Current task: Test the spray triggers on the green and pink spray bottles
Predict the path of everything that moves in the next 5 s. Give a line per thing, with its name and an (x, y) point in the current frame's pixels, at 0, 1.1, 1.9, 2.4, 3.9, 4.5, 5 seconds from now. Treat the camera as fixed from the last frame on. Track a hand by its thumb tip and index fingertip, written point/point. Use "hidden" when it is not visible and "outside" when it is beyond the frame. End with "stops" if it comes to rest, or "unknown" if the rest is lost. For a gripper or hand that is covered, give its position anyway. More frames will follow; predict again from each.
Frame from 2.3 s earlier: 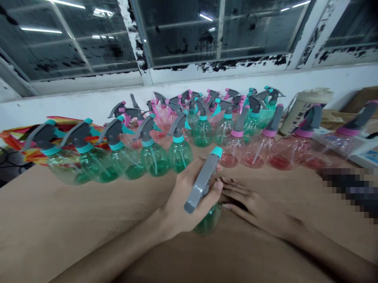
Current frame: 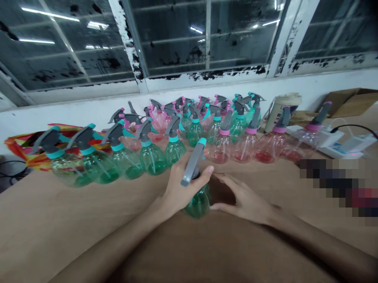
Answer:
green spray bottle: (197, 184) (202, 152) (198, 142) stops
pink spray bottle: (223, 141) (223, 141) (223, 141) (221, 143) hidden (176, 176) (177, 175)
left hand: (211, 168)/(207, 156) (182, 193)/(186, 191) (190, 204)/(192, 190) (187, 197)/(192, 193) unknown
right hand: (215, 208)/(210, 174) (199, 162)/(210, 149) (219, 152)/(224, 151) (216, 144)/(229, 145) (205, 196)/(201, 177) (206, 195)/(201, 179) (208, 194)/(202, 179)

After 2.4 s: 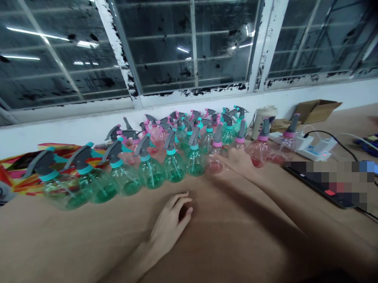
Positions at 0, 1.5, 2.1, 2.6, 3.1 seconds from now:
pink spray bottle: (216, 153) hidden (181, 187) stops
right hand: (211, 154)/(223, 153) (205, 206)/(200, 187) (207, 204)/(200, 188) stops

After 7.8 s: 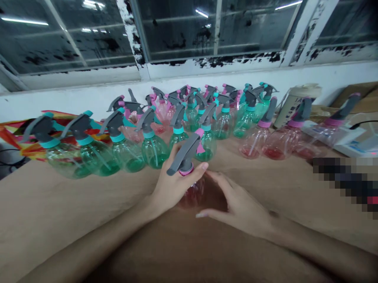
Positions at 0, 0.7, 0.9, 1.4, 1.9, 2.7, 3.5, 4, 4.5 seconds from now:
pink spray bottle: (190, 175) (234, 156) (237, 147) (232, 136) stops
pink spray bottle: (258, 134) (258, 134) (258, 134) (258, 134) (258, 134) (266, 149) (199, 186) (200, 187) (202, 184)
left hand: (203, 166)/(197, 151) (207, 184)/(204, 164) (200, 181)/(201, 166) (196, 181)/(201, 172) (195, 180)/(199, 172) (199, 180)/(200, 172) (203, 175)/(209, 156) (207, 177)/(211, 175) (209, 178)/(215, 170)
right hand: (202, 216)/(201, 171) (228, 173)/(234, 153) (233, 160)/(240, 142) (230, 147)/(237, 134) (265, 137)/(268, 132) (262, 158)/(272, 143) (206, 229)/(202, 179) (221, 197)/(216, 173) (223, 194)/(217, 173)

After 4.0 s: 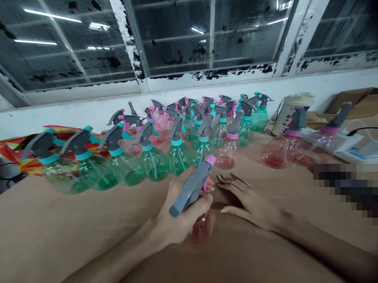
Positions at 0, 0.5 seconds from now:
left hand: (207, 193)/(211, 191) (209, 193)/(215, 185)

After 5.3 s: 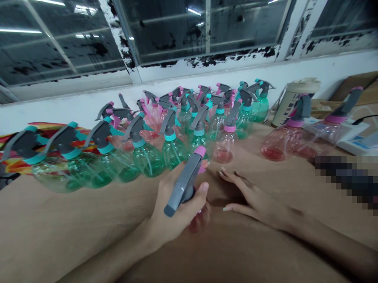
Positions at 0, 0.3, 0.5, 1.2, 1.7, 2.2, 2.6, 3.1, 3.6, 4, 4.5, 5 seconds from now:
pink spray bottle: hidden (194, 197) (194, 198) (195, 195) (248, 172) (268, 146) (257, 136) (254, 133) stops
pink spray bottle: (285, 134) (285, 134) (285, 134) (285, 134) (285, 134) (285, 134) (285, 134) (285, 134) (285, 131) (299, 151) (241, 196) (194, 204)
right hand: (228, 207)/(223, 172) (224, 211)/(218, 175) (215, 225)/(208, 182) (184, 234)/(193, 188) (238, 194)/(247, 161) (261, 164)/(271, 143) (256, 147)/(267, 137) (253, 144)/(266, 128) (287, 132)/(301, 118) (297, 153)/(305, 144) (235, 213)/(250, 190) (191, 261)/(184, 184)

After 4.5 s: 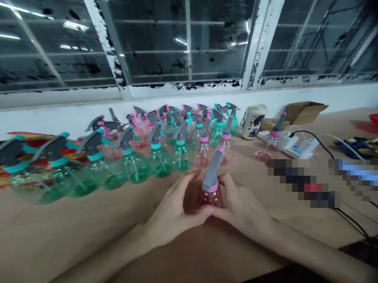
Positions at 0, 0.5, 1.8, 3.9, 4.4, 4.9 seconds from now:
pink spray bottle: (209, 192) (173, 202) (167, 194) stops
left hand: (206, 211)/(200, 176) (176, 187)/(180, 170) (172, 180)/(175, 178) (173, 176)/(174, 180) (175, 177)/(176, 177) (174, 176)/(175, 177)
right hand: (204, 205)/(217, 188) (167, 249)/(165, 187) (202, 201)/(198, 181) (207, 197)/(200, 181) stops

